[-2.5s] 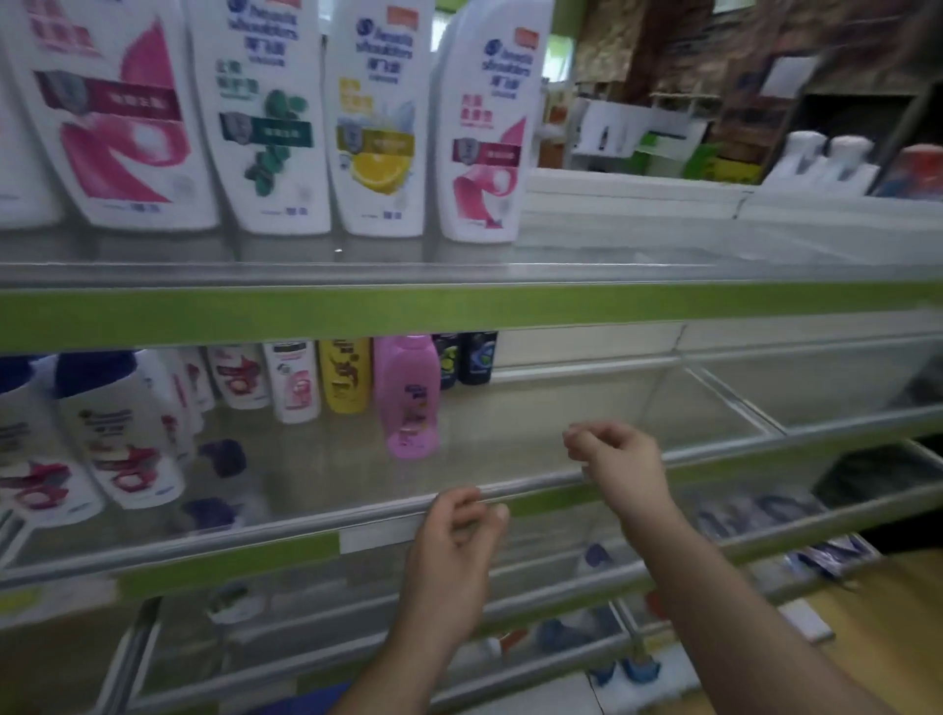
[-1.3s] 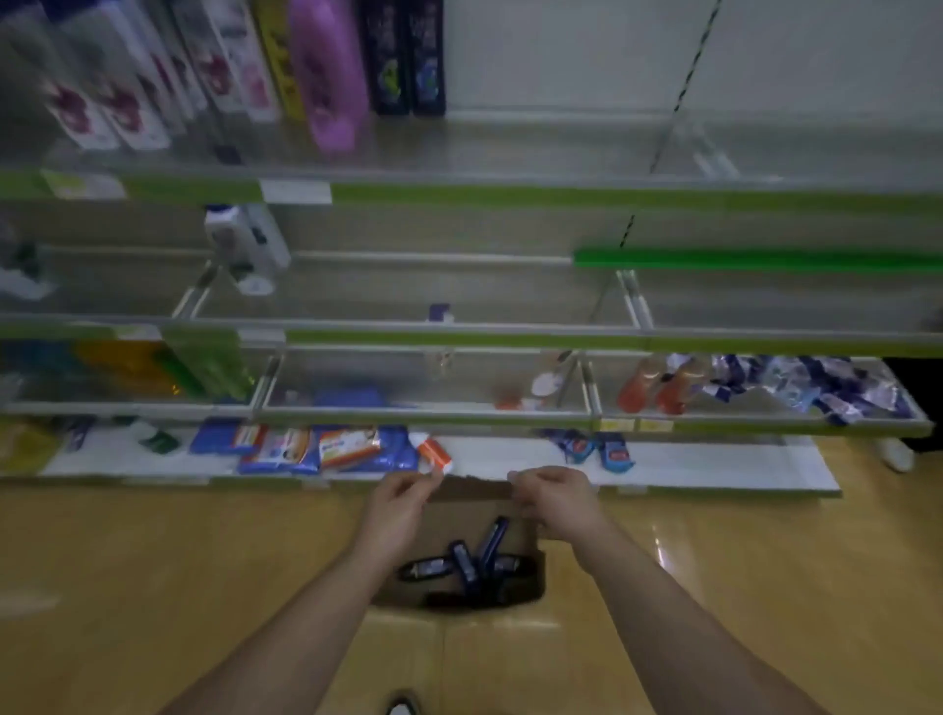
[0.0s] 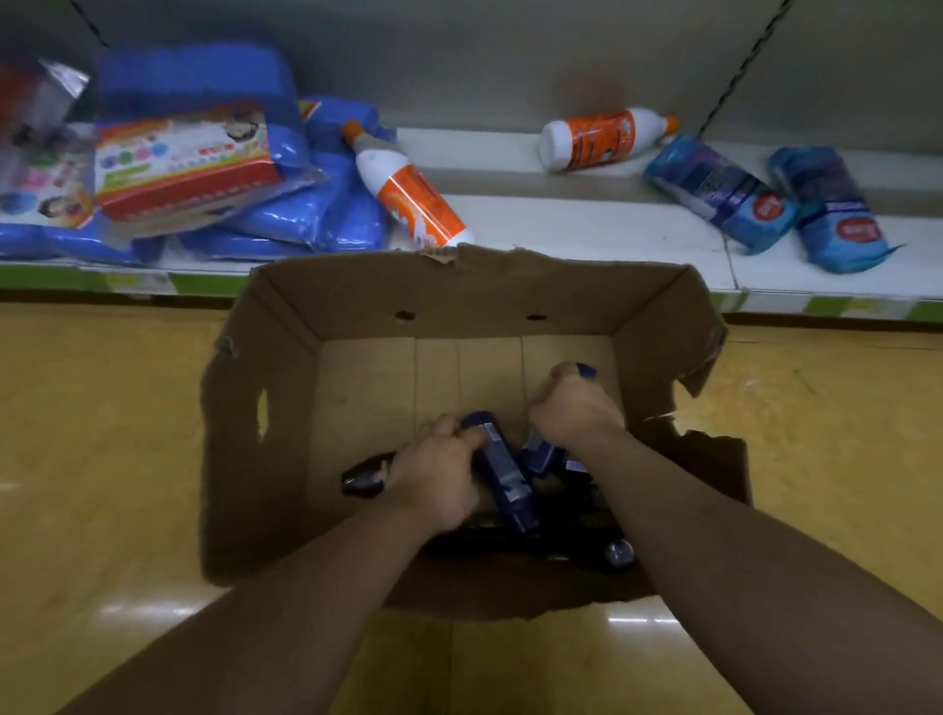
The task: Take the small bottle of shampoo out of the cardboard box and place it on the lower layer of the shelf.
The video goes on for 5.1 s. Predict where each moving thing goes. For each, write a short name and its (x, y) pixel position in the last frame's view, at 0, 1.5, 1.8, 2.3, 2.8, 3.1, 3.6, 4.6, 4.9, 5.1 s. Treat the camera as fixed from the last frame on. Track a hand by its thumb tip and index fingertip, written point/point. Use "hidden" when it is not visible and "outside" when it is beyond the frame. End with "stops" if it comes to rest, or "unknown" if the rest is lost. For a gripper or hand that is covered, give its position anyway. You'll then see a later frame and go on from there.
navy Clear shampoo bottle with green emblem: (502, 472) (465, 379) (464, 379) (455, 379) (453, 377) (463, 376) (457, 374) hidden hidden hidden
navy Clear shampoo bottle with blue emblem: (554, 426) (527, 371) (515, 366) (504, 379) (513, 367) (520, 360) (514, 370) hidden hidden hidden
left hand: (480, 482)/(490, 430) (472, 409)/(483, 370) (475, 404)/(480, 354) (462, 397)/(464, 355) (457, 400)/(458, 352) (469, 405)/(466, 358) (474, 397)/(461, 359) unknown
right hand: (536, 407)/(552, 379) (524, 401)/(519, 357) (495, 380)/(506, 352) (510, 412)/(494, 371) (509, 384)/(509, 345) (496, 379)/(517, 342) (498, 388)/(510, 357) unknown

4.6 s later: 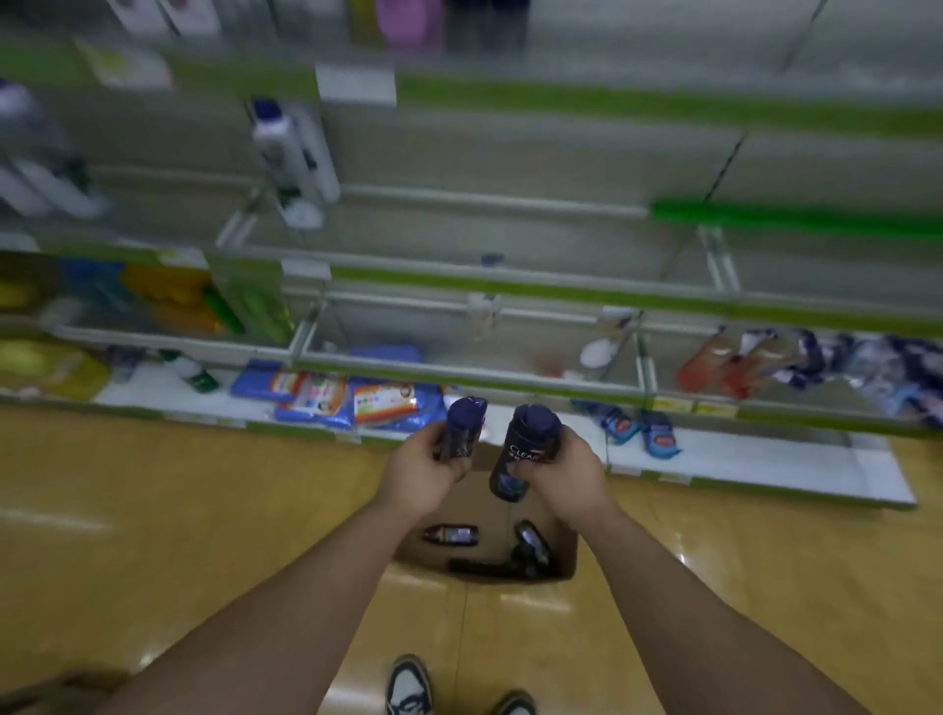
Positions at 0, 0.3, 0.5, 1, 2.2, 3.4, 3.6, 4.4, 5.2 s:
navy Clear shampoo bottle with green emblem: (460, 432) (480, 339) (487, 254) (465, 44) (408, 11) outside outside outside outside
navy Clear shampoo bottle with blue emblem: (525, 450) (570, 357) (599, 277) outside outside outside stops
left hand: (469, 460)/(464, 430) (496, 374)/(488, 339) (511, 278)/(499, 235) outside outside outside outside outside outside
right hand: (510, 469)/(528, 437) (556, 384)/(572, 340) (590, 288)/(607, 252) outside outside outside outside outside outside

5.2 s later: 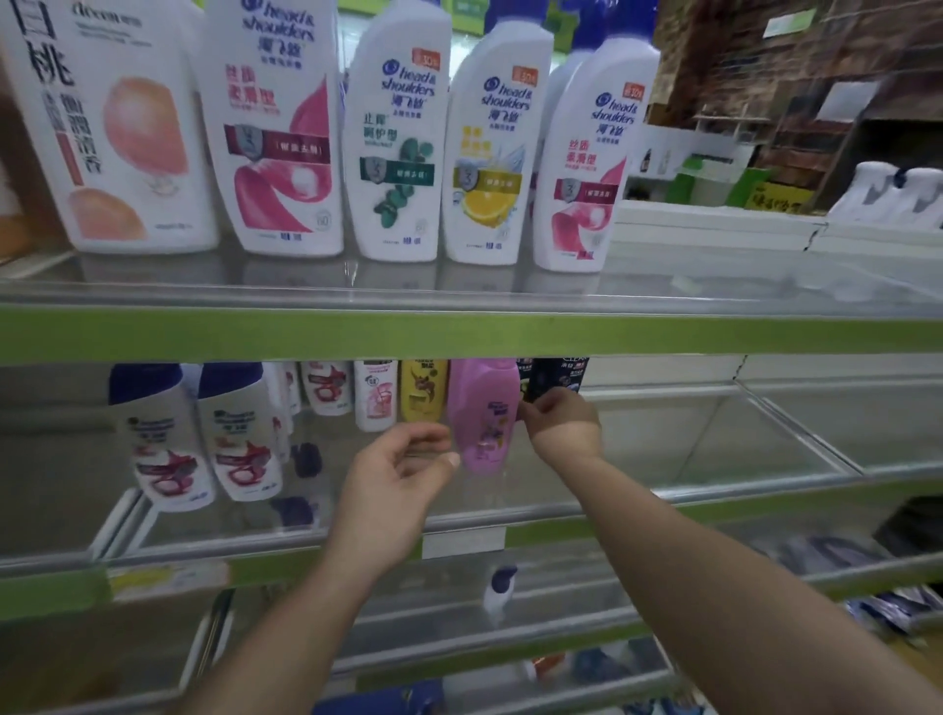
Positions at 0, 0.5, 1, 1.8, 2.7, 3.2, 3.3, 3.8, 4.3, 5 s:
navy Clear shampoo bottle with green emblem: (525, 383) (497, 367) stops
left hand: (452, 457)/(449, 433) (544, 458)/(529, 442) (758, 669)/(742, 646) outside outside outside outside outside outside outside
right hand: (520, 401)/(529, 422) (581, 427)/(585, 441) (821, 613)/(817, 625) outside outside outside outside outside outside outside

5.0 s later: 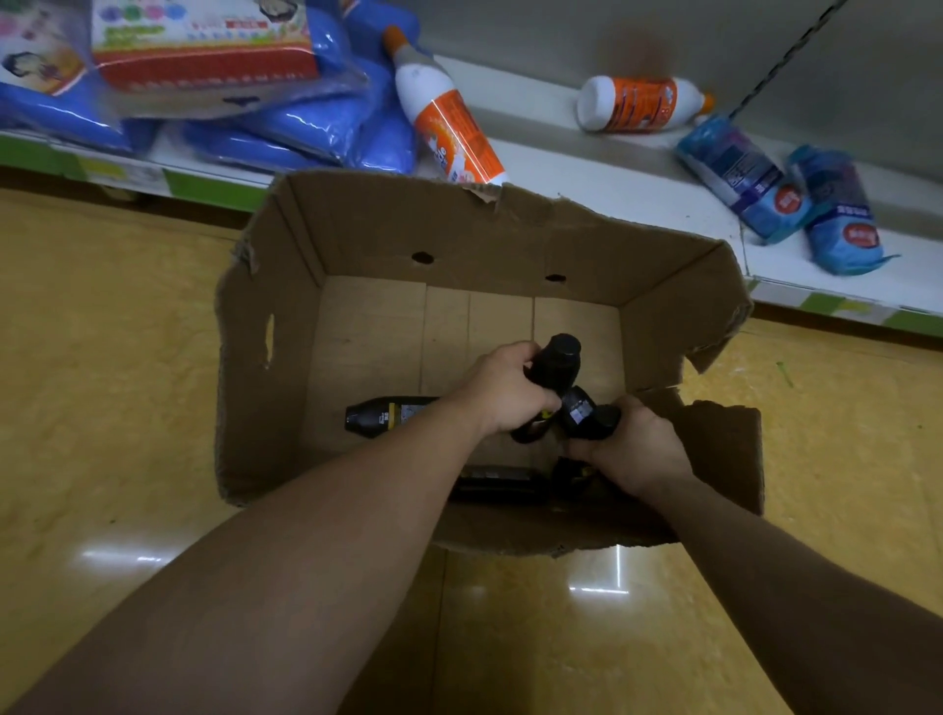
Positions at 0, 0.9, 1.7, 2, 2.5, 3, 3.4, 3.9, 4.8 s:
black shampoo bottle with yellow logo: (547, 386) (456, 332) hidden hidden hidden hidden hidden hidden hidden
black shampoo bottle with yellow logo: (585, 450) (522, 372) hidden hidden hidden hidden hidden hidden hidden
left hand: (560, 401)/(555, 361) (467, 351)/(464, 303) unknown
right hand: (561, 447)/(598, 418) (509, 371)/(532, 348) unknown

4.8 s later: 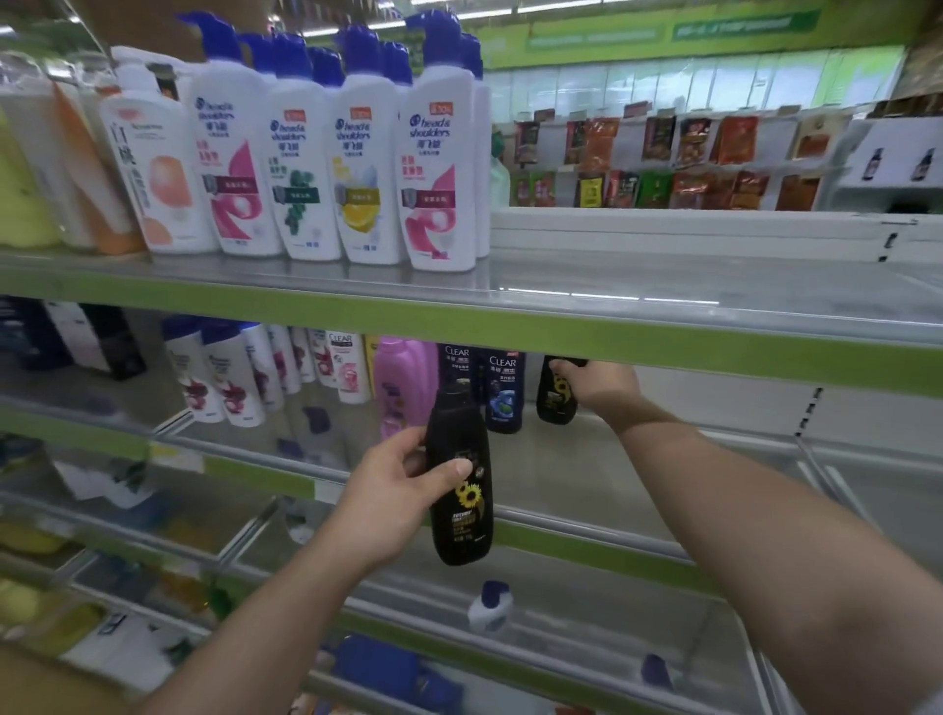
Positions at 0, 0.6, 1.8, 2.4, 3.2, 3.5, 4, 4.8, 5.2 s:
black shampoo bottle with yellow logo: (460, 476) (428, 486) (553, 415) (548, 397) stops
black shampoo bottle with yellow logo: (558, 389) (544, 388) (528, 384) hidden hidden hidden hidden hidden hidden
left hand: (463, 466)/(462, 435) (431, 479)/(429, 445) (491, 435)/(489, 409) (445, 448)/(441, 426) (458, 455)/(447, 446) (434, 465)/(421, 459) (319, 564)/(321, 550) outside outside
right hand: (558, 357)/(568, 388) (543, 354)/(548, 367) (545, 426)/(559, 407) (542, 396)/(548, 388) (551, 414)/(565, 418) (506, 448)/(514, 463) (366, 616)/(367, 634) outside outside

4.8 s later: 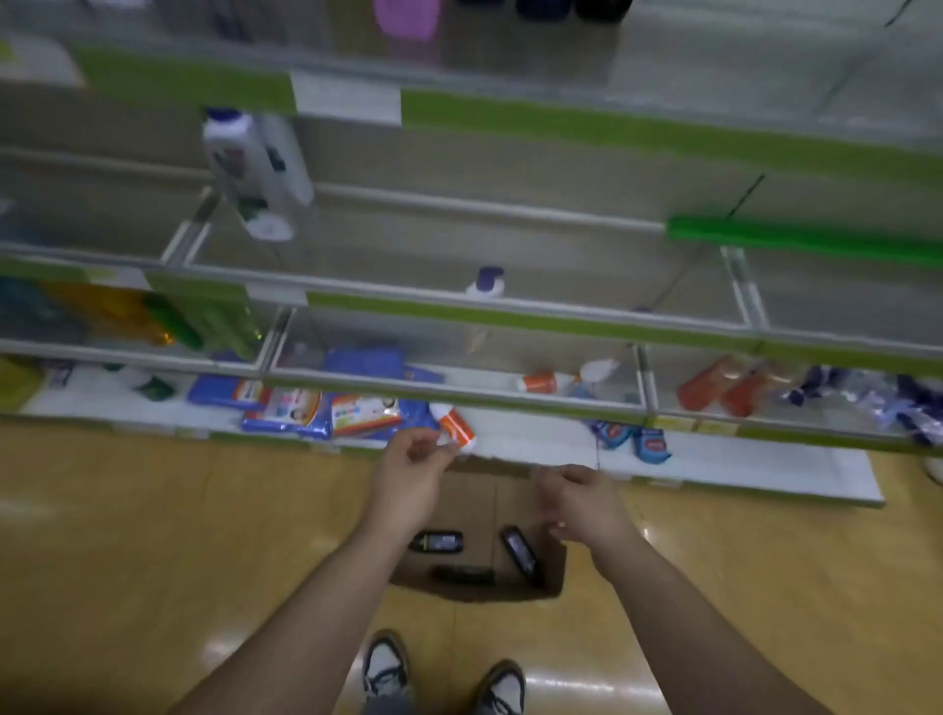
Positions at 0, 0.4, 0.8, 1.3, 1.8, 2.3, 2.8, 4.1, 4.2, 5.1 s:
black shampoo bottle with yellow logo: (436, 543) (436, 543) (436, 543) (434, 539) (440, 527) (446, 520) (446, 510) hidden hidden hidden
black shampoo bottle with yellow logo: (463, 575) (463, 575) (463, 575) (452, 572) (453, 561) (480, 530) (482, 517) (536, 428) (558, 399) outside
left hand: (451, 446)/(443, 439) (448, 500)/(445, 492) (439, 511)/(434, 506) (417, 551)/(420, 525) (438, 535)/(443, 515) (452, 514)/(445, 500) (449, 503)/(445, 483) (427, 321)/(408, 272) (439, 290)/(419, 232) (798, 6)/outside
right hand: (538, 474)/(536, 485) (516, 501)/(515, 503) (459, 544)/(464, 545) (446, 580)/(454, 566) (453, 573)/(455, 555) (476, 535)/(480, 514) (477, 523)/(487, 497) (525, 426)/(553, 359) (538, 398)/(576, 324) outside

